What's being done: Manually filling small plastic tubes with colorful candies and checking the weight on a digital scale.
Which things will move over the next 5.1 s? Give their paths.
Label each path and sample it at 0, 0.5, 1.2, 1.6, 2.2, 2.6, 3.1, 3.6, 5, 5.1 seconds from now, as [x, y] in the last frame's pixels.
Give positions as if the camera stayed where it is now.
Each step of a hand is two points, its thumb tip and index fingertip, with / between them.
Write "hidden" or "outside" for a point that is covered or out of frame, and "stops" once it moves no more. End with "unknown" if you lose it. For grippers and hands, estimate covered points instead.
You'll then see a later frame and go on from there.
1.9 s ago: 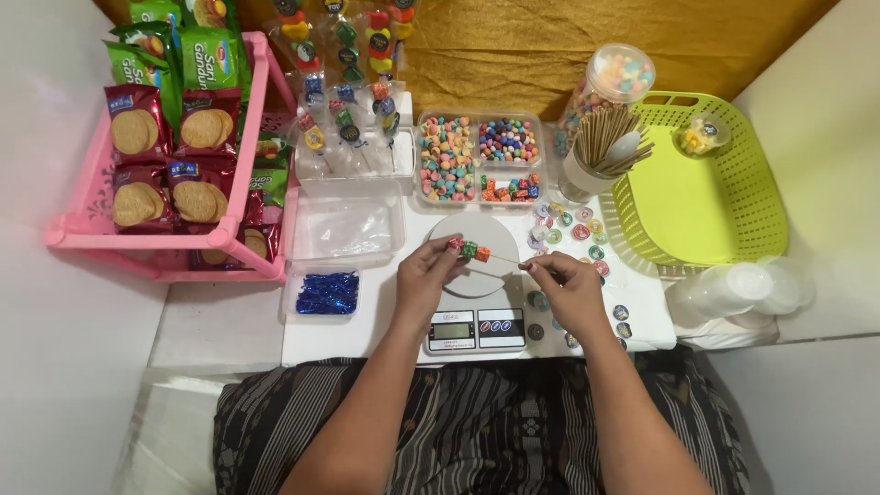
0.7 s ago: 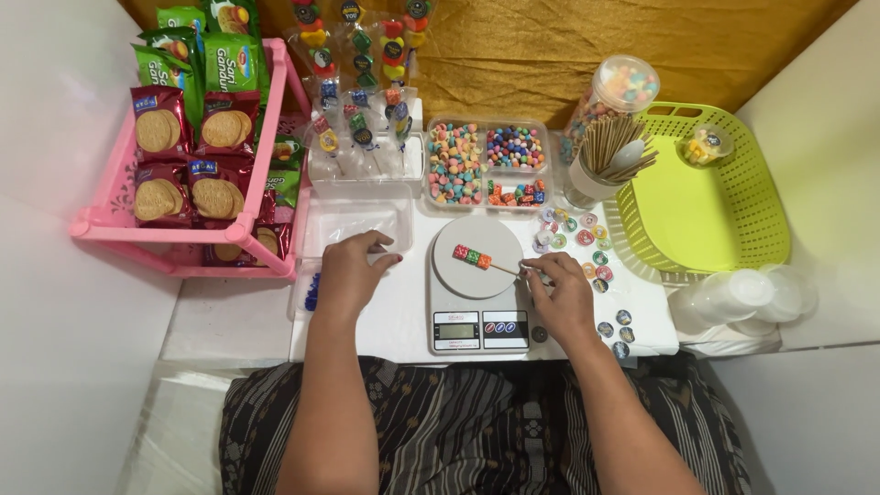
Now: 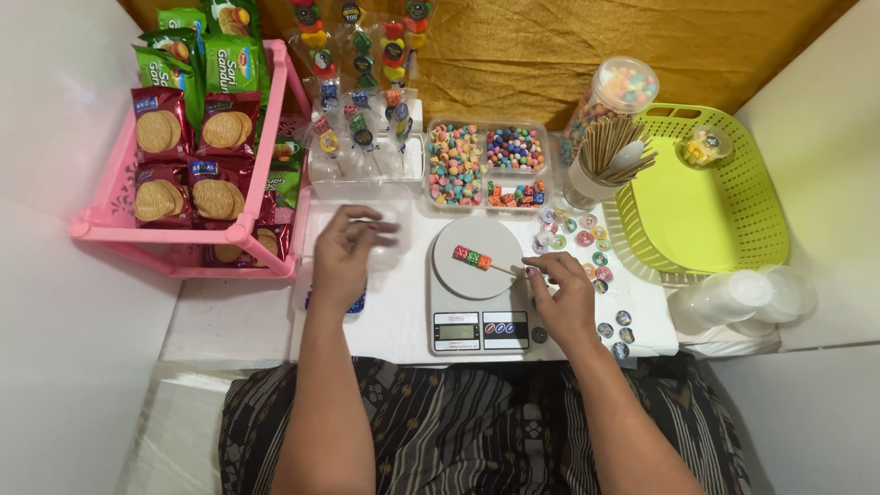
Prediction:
wooden skewer with red, green and orange cube candies: [484, 263] [484, 263] [484, 263] [484, 263] [485, 262] [503, 255] [492, 276] [464, 288] [475, 263] [472, 263]
small clear plastic bag: [382, 249] [484, 288] [484, 287] [483, 285] [453, 273] [457, 270] [463, 279] [476, 287] [477, 266] [476, 266]
left hand: [372, 229]/[379, 216] [463, 312]/[481, 275] [488, 298]/[476, 255] [472, 295]/[474, 282] [448, 285]/[446, 260] [444, 284]/[442, 258] [454, 294]/[456, 264] [472, 303]/[478, 269] [455, 267]/[448, 239] [456, 269]/[451, 240]
right hand: [532, 269]/[525, 260] [510, 290]/[510, 282] [514, 279]/[515, 282] [508, 280]/[506, 277] [533, 282]/[528, 274] [553, 273]/[548, 265] [540, 278]/[535, 272] [513, 293]/[508, 271] [535, 273]/[532, 263] [533, 273]/[530, 264]

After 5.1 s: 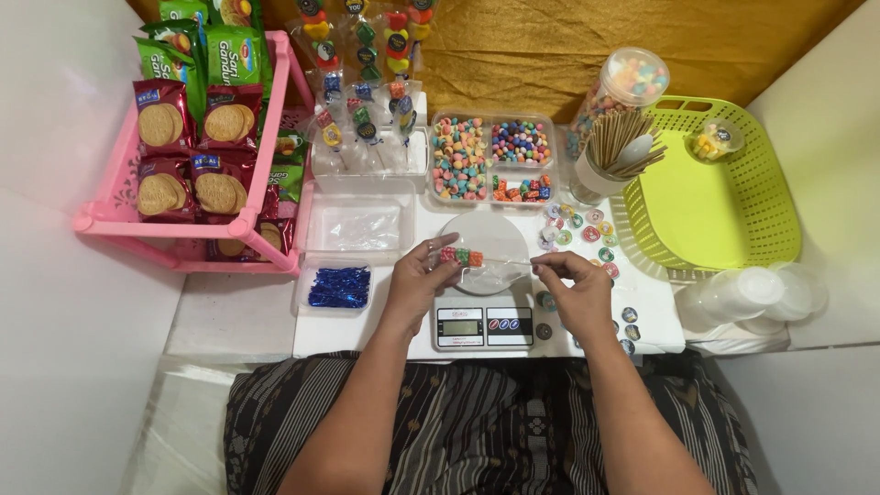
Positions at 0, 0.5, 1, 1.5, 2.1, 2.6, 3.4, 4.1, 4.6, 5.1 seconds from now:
small clear plastic bag: [480, 261] [476, 263] [487, 279] [480, 273] [492, 262] stops
left hand: [460, 264]/[454, 235] [457, 264]/[453, 236] [471, 275]/[471, 242] [474, 276]/[457, 233] [343, 285]/[347, 271] [340, 283]/[350, 276] [337, 289]/[351, 281] [329, 284]/[339, 270] [331, 305]/[342, 301] [338, 297]/[348, 288]
right hand: [537, 268]/[534, 260] [525, 277]/[520, 268] [509, 287]/[515, 258] [500, 294]/[504, 267] [536, 268]/[538, 248] [535, 268]/[533, 252] stops

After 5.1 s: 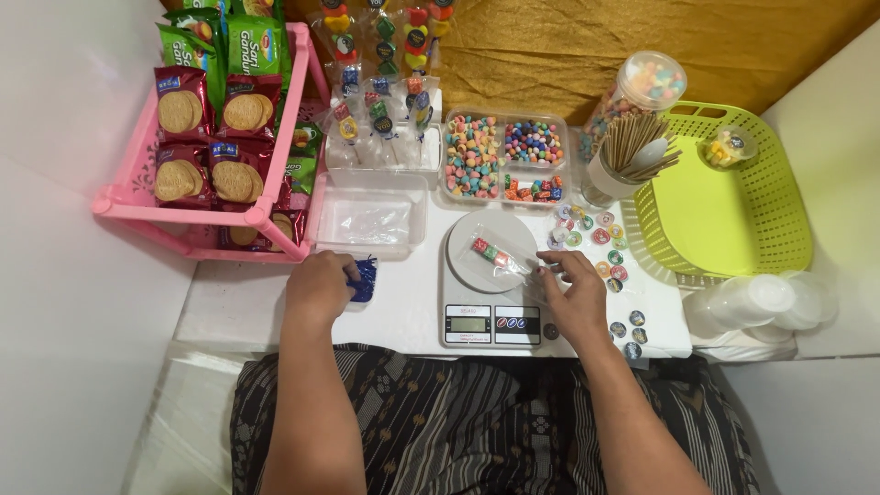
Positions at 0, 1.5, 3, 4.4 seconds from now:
left hand: [347, 289]/[357, 281] [353, 289]/[358, 283] [334, 287]/[347, 281] [462, 251]/[455, 242]

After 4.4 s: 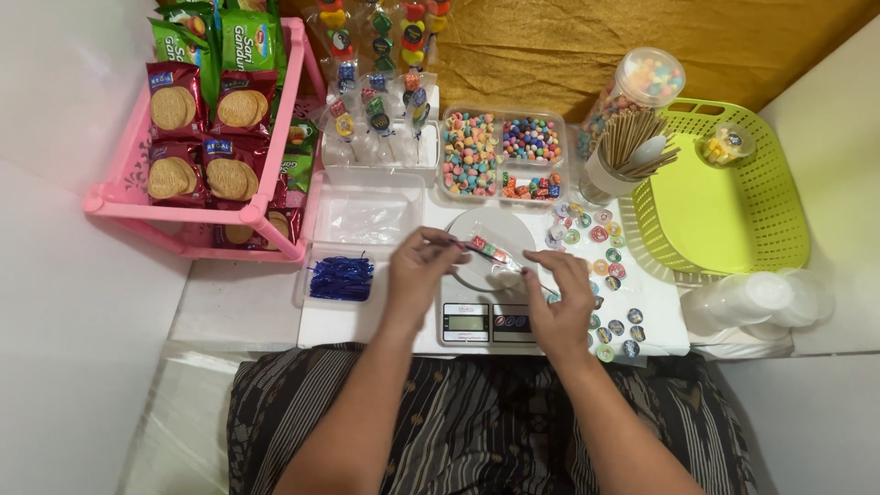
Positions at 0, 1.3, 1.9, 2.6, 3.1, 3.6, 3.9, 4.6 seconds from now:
wooden skewer with red, green and orange cube candies: [499, 256] [498, 257] [519, 242] [511, 234] [475, 252] [488, 261] stops
small clear plastic bag: [502, 257] [502, 260] [521, 245] [512, 239] [479, 258] [489, 262] stops
blue metallic twist tie: [455, 243] [481, 236] [474, 235] [480, 240] [488, 231] stops
left hand: [460, 249]/[453, 240] [461, 258]/[461, 255] [453, 256]/[456, 251] [461, 252]/[464, 239] [483, 262]/[476, 249] [499, 271]/[493, 255] [500, 272]/[494, 258] [501, 267]/[495, 264]
right hand: [532, 265]/[525, 252] [531, 273]/[549, 251] [554, 274]/[556, 250] [540, 270]/[548, 246] [505, 283]/[511, 253] [519, 275]/[521, 261] stops

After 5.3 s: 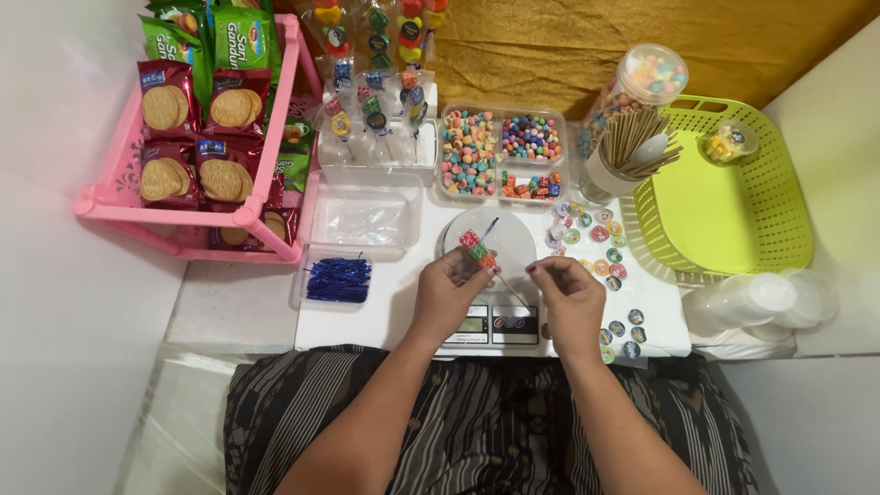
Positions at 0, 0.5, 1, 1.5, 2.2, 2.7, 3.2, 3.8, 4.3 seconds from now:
wooden skewer with red, green and orange cube candies: [487, 260] [493, 265] [488, 263] [489, 264] [493, 269] [526, 257] [514, 258] stops
small clear plastic bag: [490, 261] [494, 265] [489, 261] [489, 261] [493, 264] [525, 254] [514, 253] stops
left hand: [496, 270]/[492, 258] [504, 272]/[498, 261] [501, 271]/[496, 264] [499, 271]/[491, 270] [493, 278]/[491, 270] [511, 282]/[500, 265] [499, 276]/[502, 272] [497, 274]/[498, 274] [499, 275]/[506, 274]
right hand: [535, 269]/[534, 262] [522, 274]/[524, 265] [508, 280]/[503, 275] [515, 280]/[508, 273] [498, 294]/[496, 290] [526, 278]/[524, 273] stops

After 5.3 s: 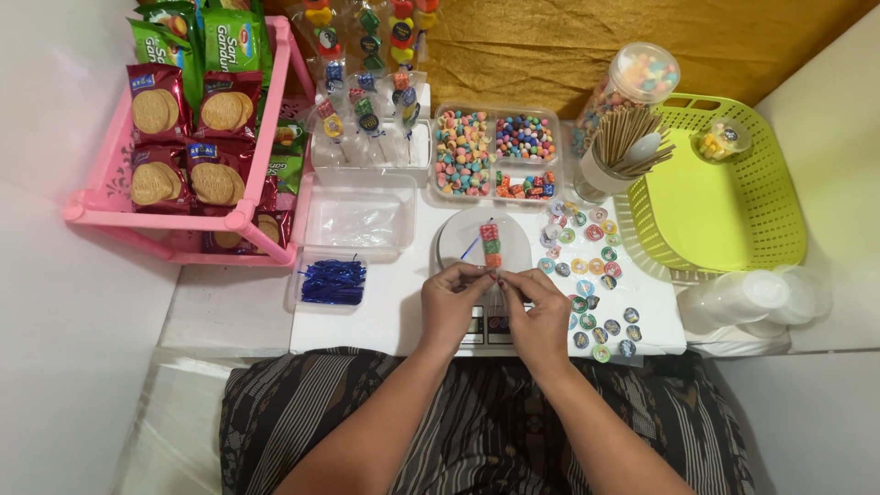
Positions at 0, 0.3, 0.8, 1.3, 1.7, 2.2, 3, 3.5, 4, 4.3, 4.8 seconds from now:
wooden skewer with red, green and orange cube candies: [492, 260] [503, 263] [508, 271] [511, 270] [495, 261] [461, 241] [487, 257] [488, 261] [491, 257] [513, 274] [516, 286]
small clear plastic bag: [492, 254] [506, 256] [513, 266] [515, 264] [498, 256] [462, 234] [489, 250] [491, 253] [495, 250] [520, 266] [524, 281]
blue metallic twist tie: [474, 241] [474, 241] [474, 241] [474, 241] [474, 241] [477, 251] [500, 272] [499, 272] [491, 274] [493, 286] [504, 298]
left hand: [496, 275]/[490, 271] [499, 278]/[496, 272] [497, 285]/[497, 281] [499, 287]/[496, 281] [485, 278]/[481, 271] [458, 259]/[448, 246] [483, 274]/[479, 252] [488, 276]/[484, 264] [485, 271]/[477, 266] [501, 291]/[498, 286] [502, 303]/[504, 291]
right hand: [502, 282]/[496, 272] [505, 284]/[502, 275] [511, 286]/[512, 286] [506, 276]/[515, 265] [523, 264]/[512, 247] [464, 290]/[460, 274] [518, 268]/[513, 263] [517, 268]/[516, 265] [505, 276]/[501, 269] [506, 276]/[496, 276] [573, 251]/[561, 233]

